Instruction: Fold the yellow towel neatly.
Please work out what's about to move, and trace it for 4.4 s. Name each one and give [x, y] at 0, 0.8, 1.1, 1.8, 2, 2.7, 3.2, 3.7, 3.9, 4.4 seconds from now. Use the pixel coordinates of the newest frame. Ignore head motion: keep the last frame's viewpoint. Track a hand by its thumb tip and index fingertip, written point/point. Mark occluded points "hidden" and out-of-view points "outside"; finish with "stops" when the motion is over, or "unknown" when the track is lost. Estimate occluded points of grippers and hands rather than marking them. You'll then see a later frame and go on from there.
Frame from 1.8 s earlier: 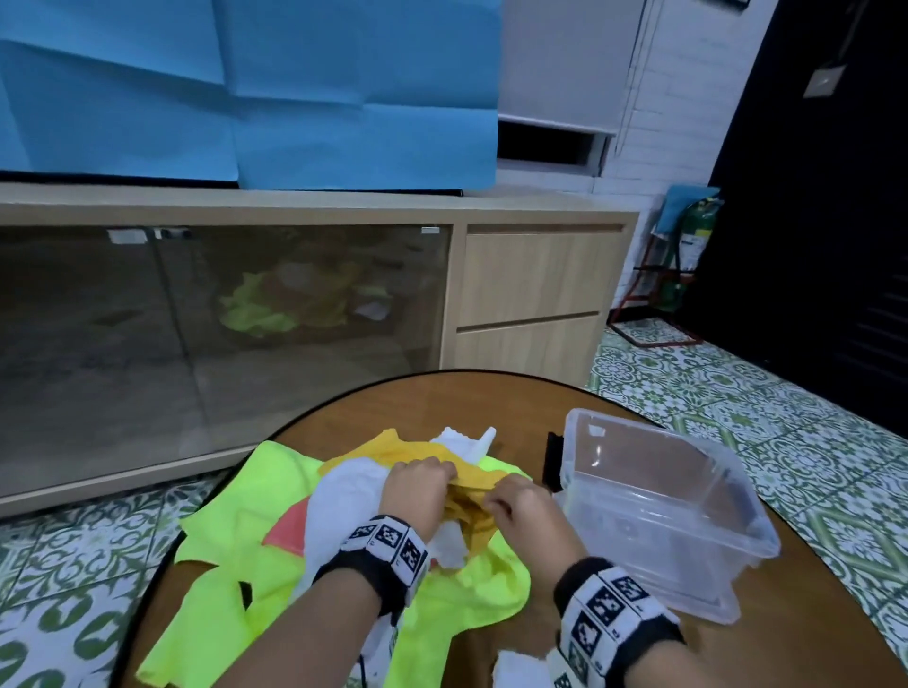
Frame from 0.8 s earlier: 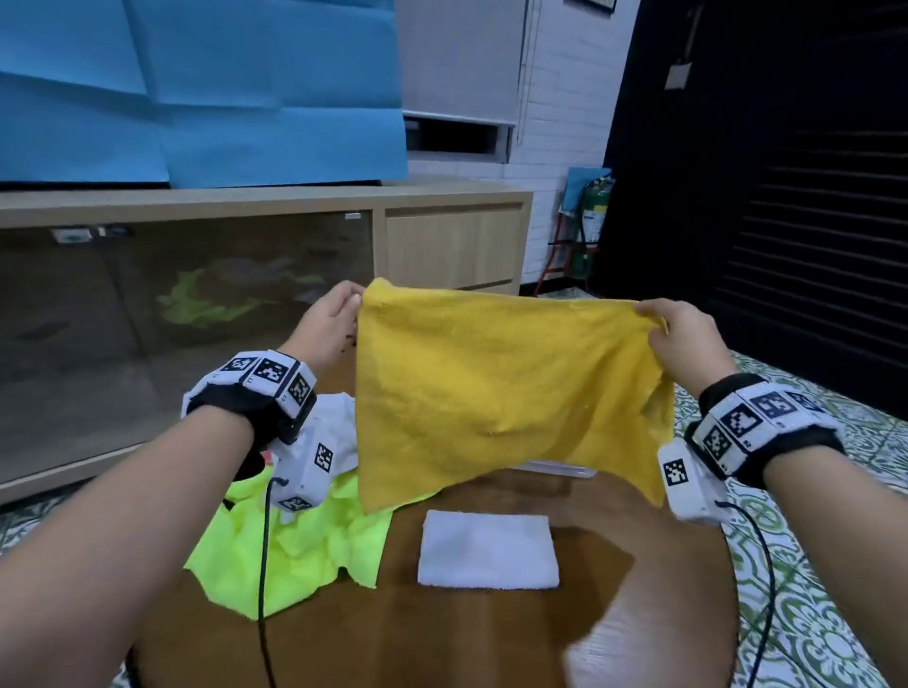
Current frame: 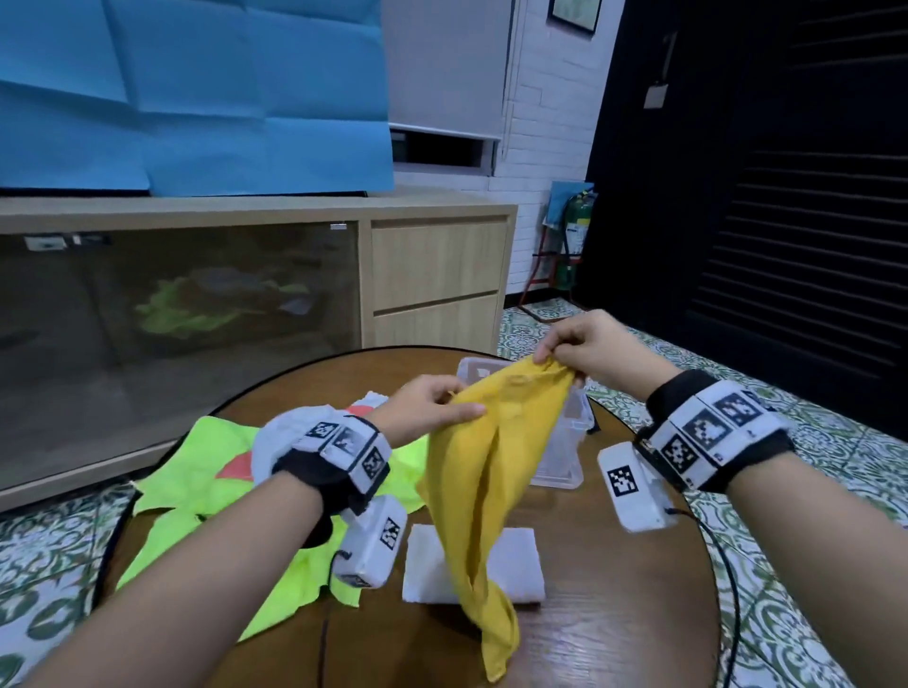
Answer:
yellow towel: [490, 475] [451, 403] [472, 434] [480, 446] [471, 457] [447, 464] [428, 459] [366, 463] [382, 461] [389, 455]
left hand: [482, 407]/[477, 412] [379, 349]/[372, 353] [356, 384]/[362, 372] [311, 335]/[306, 332] [396, 318]/[389, 306] [445, 354]/[454, 358] [435, 374]/[434, 353] [400, 341]/[411, 317] [372, 332]/[384, 311] [326, 335]/[336, 323]
right hand: [563, 350]/[540, 364] [585, 345]/[565, 334] [619, 348]/[597, 338] [633, 352]/[628, 353] [573, 351]/[548, 340] [445, 366]/[469, 378] [436, 355]/[446, 402] [423, 380]/[422, 352] [412, 430]/[412, 424] [468, 450]/[429, 415]

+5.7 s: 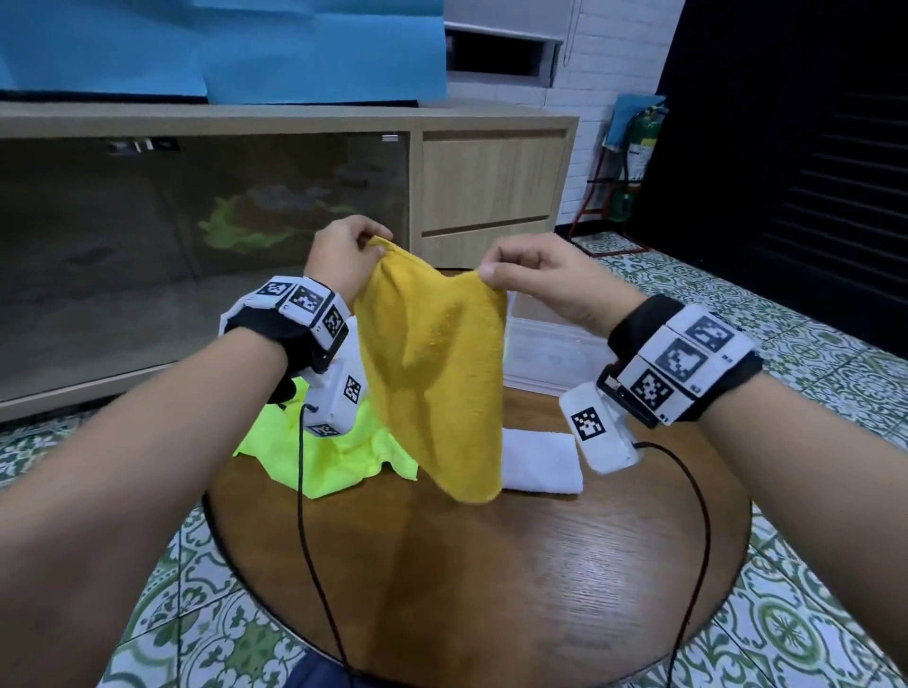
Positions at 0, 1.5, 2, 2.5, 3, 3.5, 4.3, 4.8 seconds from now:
yellow towel: [437, 369] [507, 351] [536, 340] [526, 329] [527, 331] [504, 348] [509, 444] [503, 473]
left hand: [378, 243]/[389, 232] [402, 278]/[417, 283] [430, 268]/[447, 277] [432, 237]/[441, 234] [416, 245]/[416, 230] [398, 247]/[403, 246] [411, 384]/[413, 380] [418, 452]/[435, 419]
right hand: [473, 278]/[484, 291] [627, 270]/[620, 274] [662, 262]/[651, 253] [653, 254]/[648, 236] [659, 257]/[650, 246] [636, 267]/[637, 267] [607, 414]/[611, 418] [581, 465]/[571, 439]

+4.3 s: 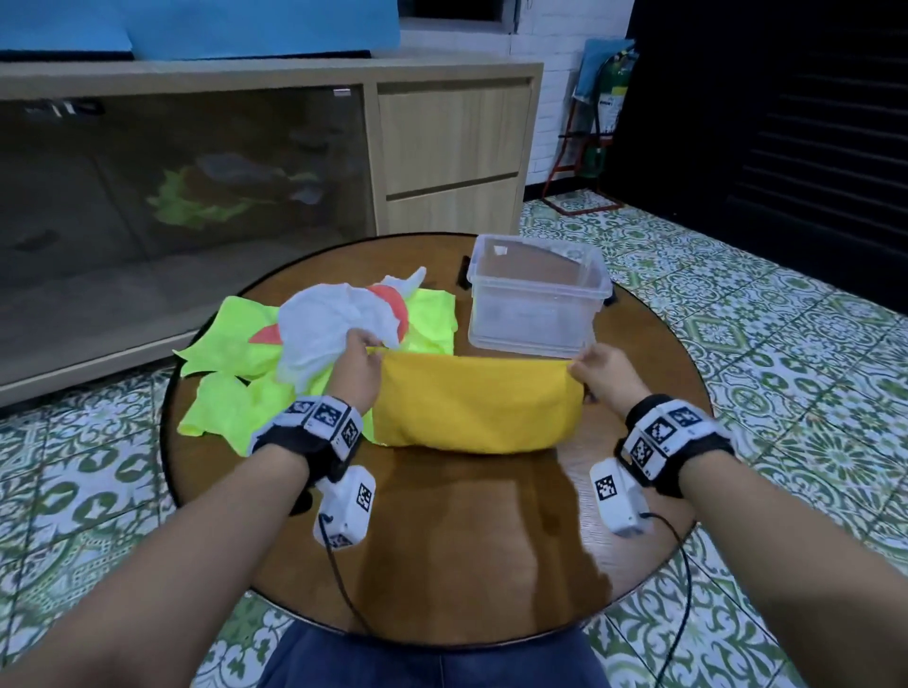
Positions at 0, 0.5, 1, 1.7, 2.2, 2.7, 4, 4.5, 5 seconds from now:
yellow towel: [477, 403] [475, 432] [473, 429] [471, 430] [471, 434] [470, 430] [482, 429] [482, 430] [472, 427]
folded bright white towel: [486, 419] [486, 419] [486, 419] [486, 419] [486, 419] [466, 380] [561, 392] [579, 397] [593, 405]
left hand: [374, 350]/[376, 346] [388, 419]/[405, 384] [388, 430]/[395, 386] [454, 437]/[440, 396] [460, 442]/[432, 403] [458, 425]/[424, 401] [462, 424]/[426, 401] [464, 424]/[428, 400] [465, 424]/[420, 399]
right hand: [574, 367]/[576, 370] [552, 419]/[542, 395] [567, 423]/[548, 385] [499, 432]/[502, 389] [496, 422]/[516, 404] [501, 399]/[502, 400] [585, 376]/[582, 378] [570, 389]/[574, 373] [576, 394]/[585, 371]

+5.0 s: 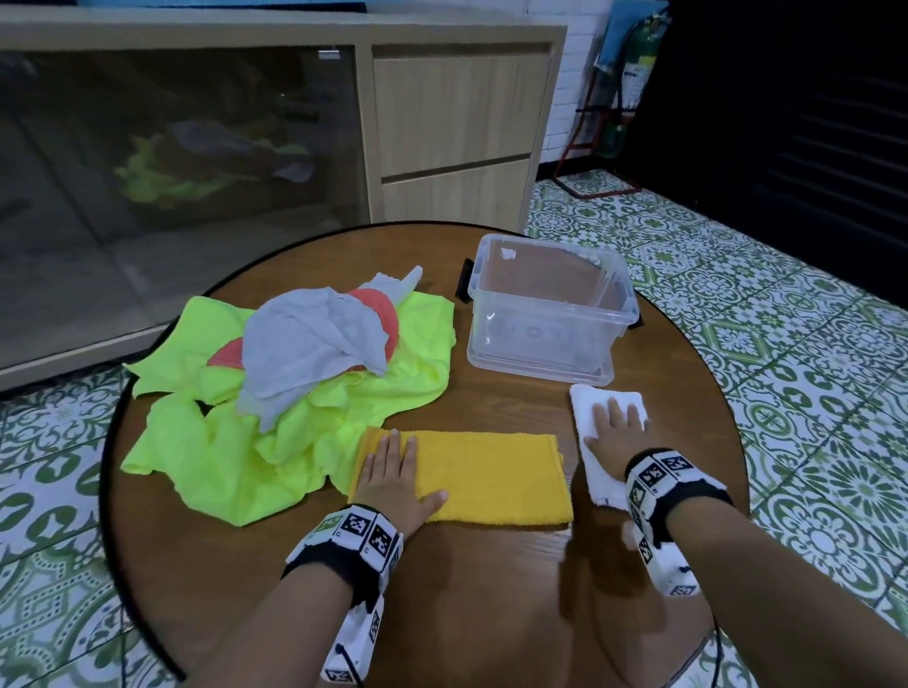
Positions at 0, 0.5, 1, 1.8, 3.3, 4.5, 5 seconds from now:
yellow towel: [467, 477] [461, 473] [458, 472] [476, 517] [483, 501] [485, 504] [484, 518]
folded bright white towel: [607, 443] [631, 446] stops
left hand: [459, 486]/[409, 431] [468, 479]/[425, 438] [435, 483]/[419, 428] [470, 481]/[456, 433] [443, 386]/[449, 381] [478, 472]/[475, 443] [456, 464]/[443, 447]
right hand: [589, 432]/[600, 401] [471, 490]/[489, 446] [512, 457]/[494, 427] [481, 488]/[489, 443] [516, 395]/[503, 386] [491, 464]/[492, 434] [509, 469]/[506, 436]

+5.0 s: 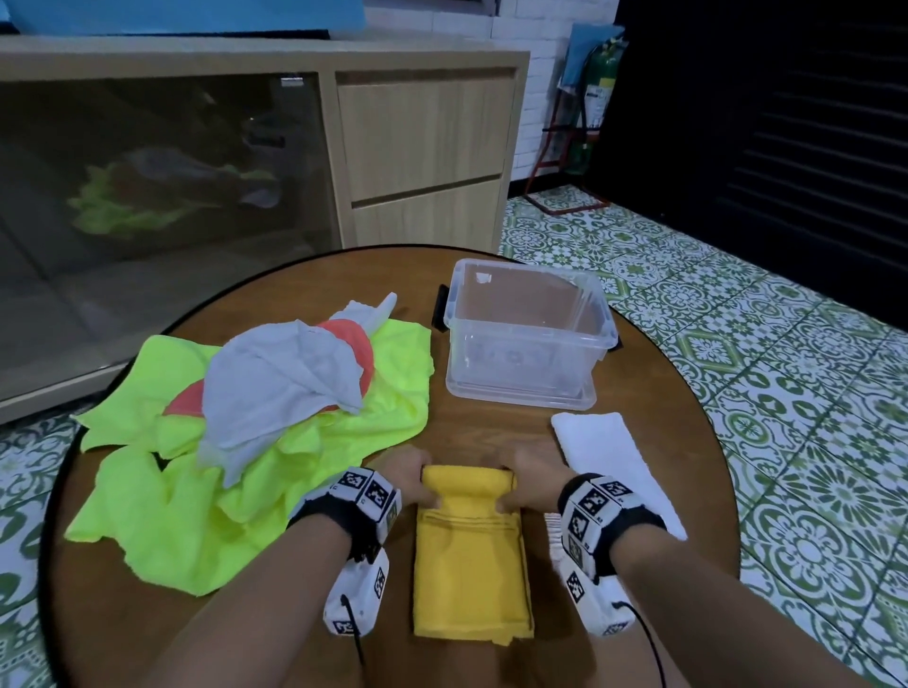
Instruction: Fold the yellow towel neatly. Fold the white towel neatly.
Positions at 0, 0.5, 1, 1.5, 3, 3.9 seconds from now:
yellow towel: [471, 556] [472, 511] [470, 508] [473, 508] [551, 478] [551, 478]
thin greyish-white towel: [277, 383] [277, 383] [277, 383] [277, 383] [282, 371] [469, 395]
left hand: [440, 504]/[425, 487] [406, 546]/[442, 505] [490, 538]/[471, 480] [444, 510]/[412, 470] [291, 386]/[320, 363] [352, 332]/[349, 342]
right hand: [495, 507]/[490, 469] [529, 500]/[500, 480] [468, 527]/[477, 472] [499, 494]/[502, 445] [447, 451]/[461, 419] [569, 257]/[570, 258]

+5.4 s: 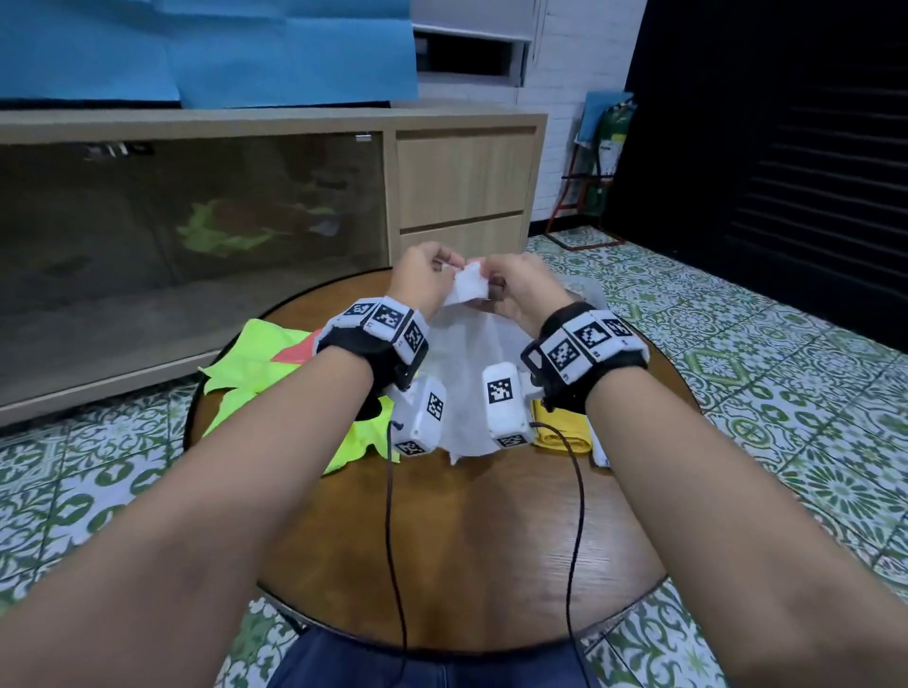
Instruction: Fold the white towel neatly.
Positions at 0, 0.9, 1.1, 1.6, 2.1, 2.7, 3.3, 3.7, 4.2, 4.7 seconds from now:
thin greyish-white towel: [467, 355] [453, 410] [465, 426] [447, 417] [453, 379] [477, 340] [475, 323] [461, 427] [465, 437] [455, 456]
left hand: [452, 269]/[463, 267] [443, 309]/[455, 304] [458, 334]/[459, 318] [426, 312]/[429, 305] [380, 295]/[395, 285] [366, 274]/[367, 246] [384, 295]/[392, 271] [393, 447]/[394, 435] [400, 456]/[394, 429] [371, 462]/[394, 452]
right hand: [478, 273]/[470, 269] [453, 316]/[480, 333] [459, 336]/[469, 331] [473, 410]/[512, 419] [543, 320]/[559, 322] [591, 265]/[576, 263] [559, 304]/[549, 310] [544, 442]/[540, 431] [534, 460]/[523, 433] [532, 474]/[513, 474]

